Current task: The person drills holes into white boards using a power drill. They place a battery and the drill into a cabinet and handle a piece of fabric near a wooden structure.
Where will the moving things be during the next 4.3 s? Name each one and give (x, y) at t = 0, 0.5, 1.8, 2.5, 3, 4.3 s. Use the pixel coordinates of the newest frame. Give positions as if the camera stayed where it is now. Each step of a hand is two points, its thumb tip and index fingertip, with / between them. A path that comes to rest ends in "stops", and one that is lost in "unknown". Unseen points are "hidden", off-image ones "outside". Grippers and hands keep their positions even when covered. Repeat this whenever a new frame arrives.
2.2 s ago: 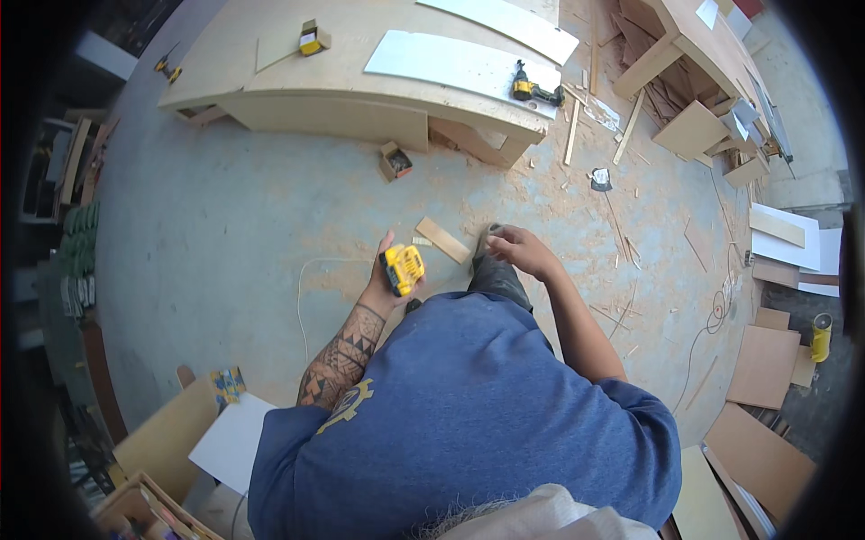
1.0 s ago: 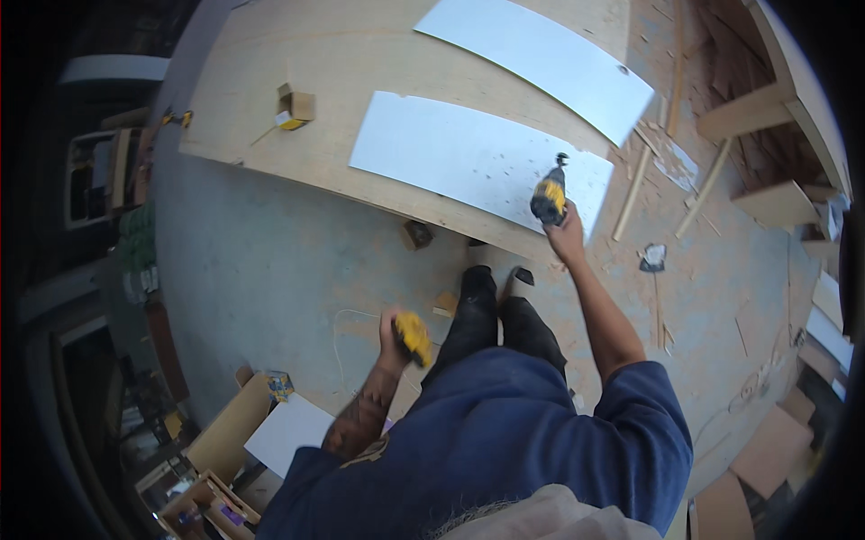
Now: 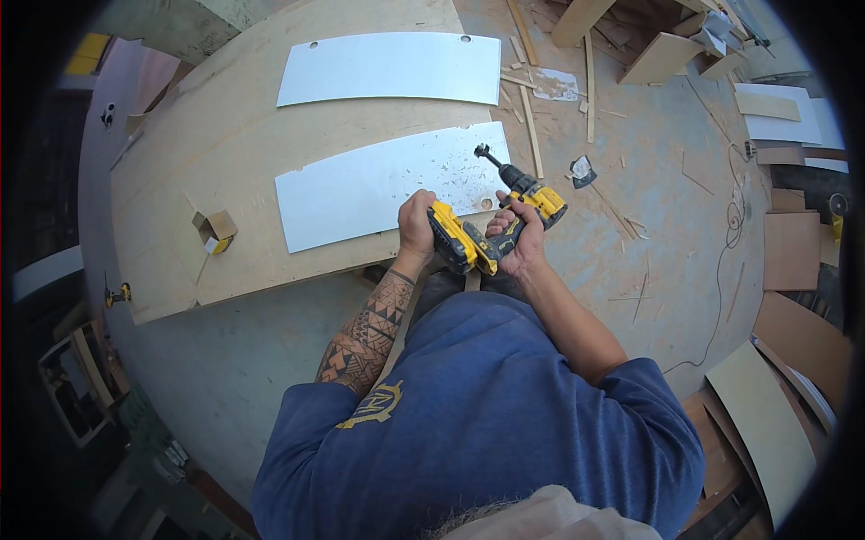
yellow and black battery pack: (450, 236) (472, 252) (444, 279) (459, 276) (453, 279) (457, 272)
yellow and black cordless drill with boring bit: (522, 209) (531, 206) (468, 237) (476, 231) (468, 229) (476, 227)
left hand: (421, 191)/(433, 205) (455, 216)/(461, 219) (462, 249)/(459, 230) (479, 242)/(471, 226) (468, 244)/(459, 232) (474, 243)/(469, 229)
right hand: (511, 196)/(499, 190) (511, 195)/(507, 195) (456, 212)/(461, 205) (462, 187)/(469, 196) (456, 187)/(458, 193) (468, 189)/(470, 196)

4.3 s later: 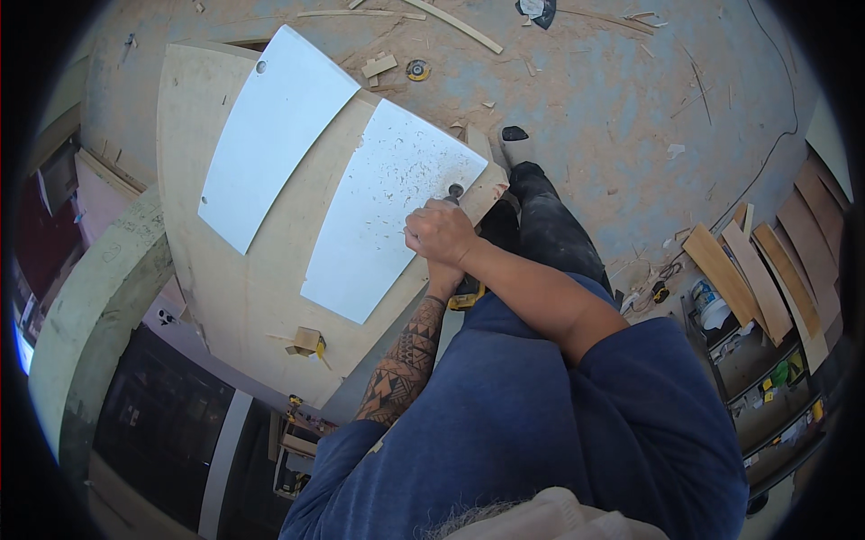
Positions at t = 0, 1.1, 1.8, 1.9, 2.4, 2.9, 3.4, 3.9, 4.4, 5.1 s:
yellow and black battery pack: (466, 300) (467, 297) (469, 297) (469, 295) (466, 296) (471, 297) (470, 295) (476, 294) stops
right hand: (411, 224)/(419, 226) (415, 216)/(421, 218) (414, 225)/(421, 226) (414, 220)/(421, 222) (414, 217)/(421, 217) (418, 232)/(423, 231) (430, 219)/(439, 221) (426, 213)/(434, 215) (416, 217)/(427, 219) (425, 213)/(430, 210)

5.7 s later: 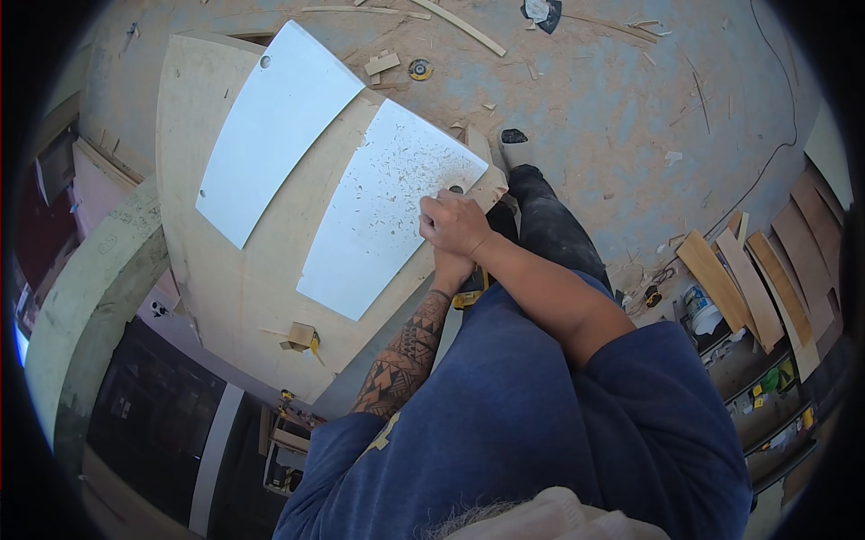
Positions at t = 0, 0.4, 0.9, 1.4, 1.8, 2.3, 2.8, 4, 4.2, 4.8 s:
right hand: (427, 213)/(433, 210) (427, 222)/(432, 221) (422, 230)/(424, 225) (423, 222)/(426, 214) (408, 224)/(411, 214) (429, 215)/(433, 211) (429, 212)/(433, 206) (421, 214)/(426, 210) stops

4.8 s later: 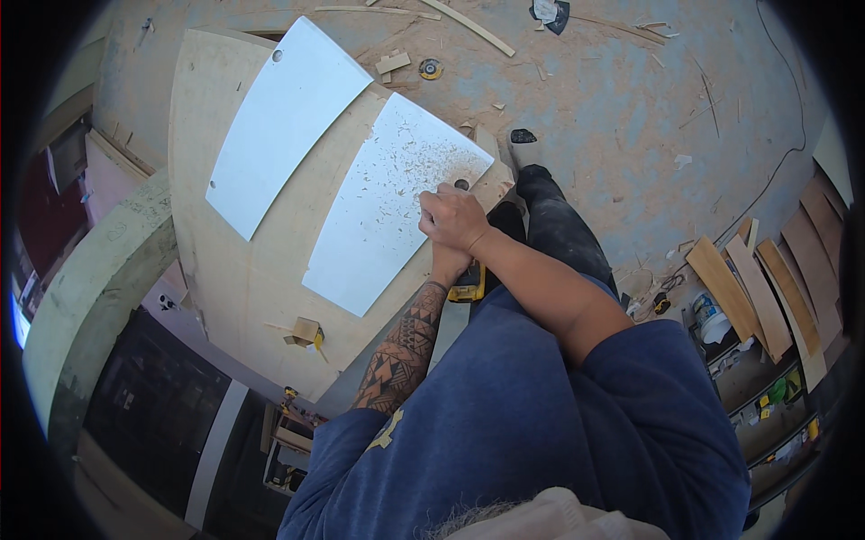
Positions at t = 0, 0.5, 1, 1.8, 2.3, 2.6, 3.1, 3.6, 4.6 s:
right hand: (426, 210)/(430, 205) (415, 210)/(421, 202) (414, 227)/(421, 219) (419, 214)/(431, 212) stops

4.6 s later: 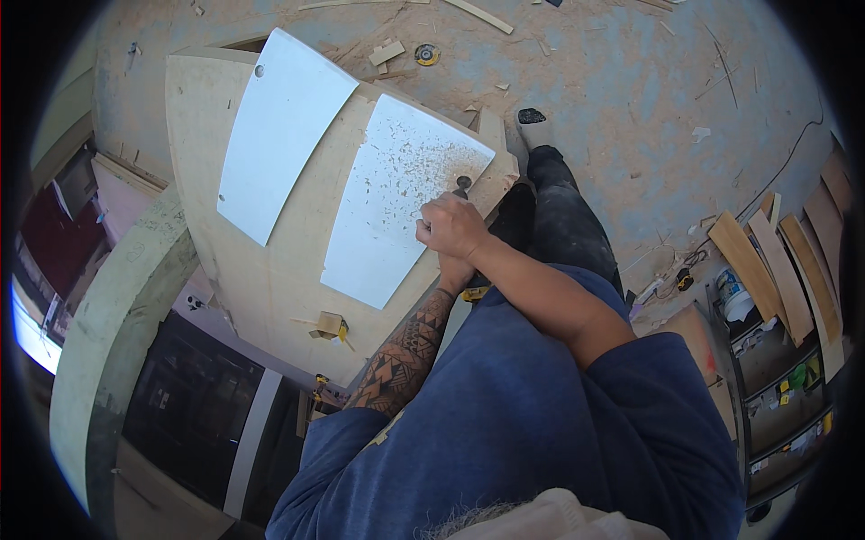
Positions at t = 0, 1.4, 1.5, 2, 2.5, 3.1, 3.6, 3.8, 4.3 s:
yellow and black battery pack: (476, 293) (482, 289) (482, 287) (469, 318) (465, 348) (465, 330) (431, 340) (426, 341) (418, 341)
yellow and black cordless drill with boring bit: (462, 239) (463, 236) (463, 234) (444, 275) (436, 320) (419, 317) (392, 324) (389, 321) (386, 315)
left hand: (483, 235)/(472, 221) (484, 228)/(472, 218) (485, 225)/(475, 214) (456, 260)/(444, 243) (440, 310)/(444, 309) (422, 306)/(425, 306) (397, 316)/(401, 319) stops
right hand: (422, 215)/(431, 215) (420, 213)/(431, 212) (420, 210)/(431, 209) (396, 266)/(408, 261) (410, 335)/(410, 323) (425, 331)/(407, 315) (479, 235)/(486, 220) (463, 230)/(473, 217) (479, 247)/(489, 236)

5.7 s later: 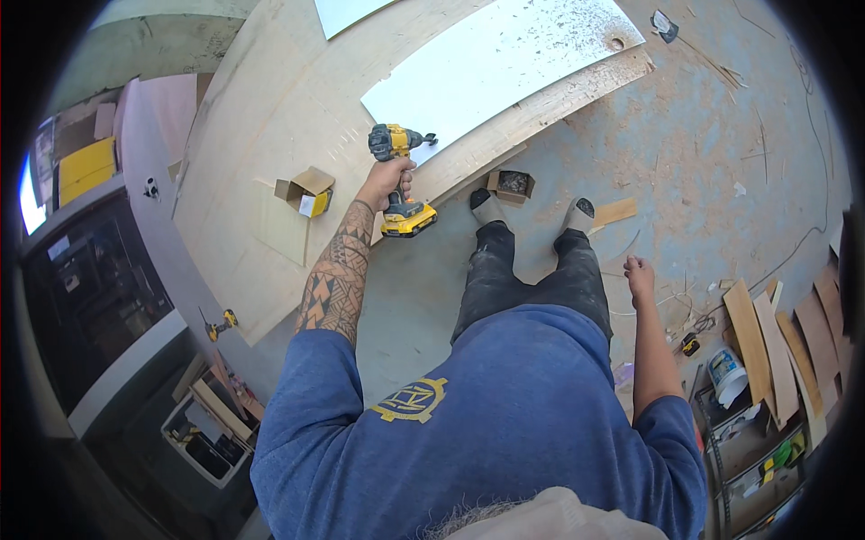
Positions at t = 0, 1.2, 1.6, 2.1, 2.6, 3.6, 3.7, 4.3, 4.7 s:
yellow and black battery pack: (409, 223) (425, 226) (418, 238) (417, 243) (425, 245) (447, 252) stops
yellow and black cordless drill with boring bit: (393, 155) (415, 163) (418, 182) (417, 184) (425, 185) (439, 195) stops
left hand: (413, 159)/(414, 162) (435, 166)/(433, 171) (432, 174)/(429, 165) (435, 183)/(428, 172) (444, 185)/(436, 175) (458, 198)/(444, 181) (458, 198)/(444, 181) stops
right hand: (629, 252)/(628, 255) (502, 189)/(506, 186) (394, 143)/(405, 143) (393, 144)/(404, 146) (402, 146)/(410, 148) (410, 160)/(419, 163) (410, 160)/(419, 163) (411, 153)/(418, 156) (414, 151)/(421, 154)

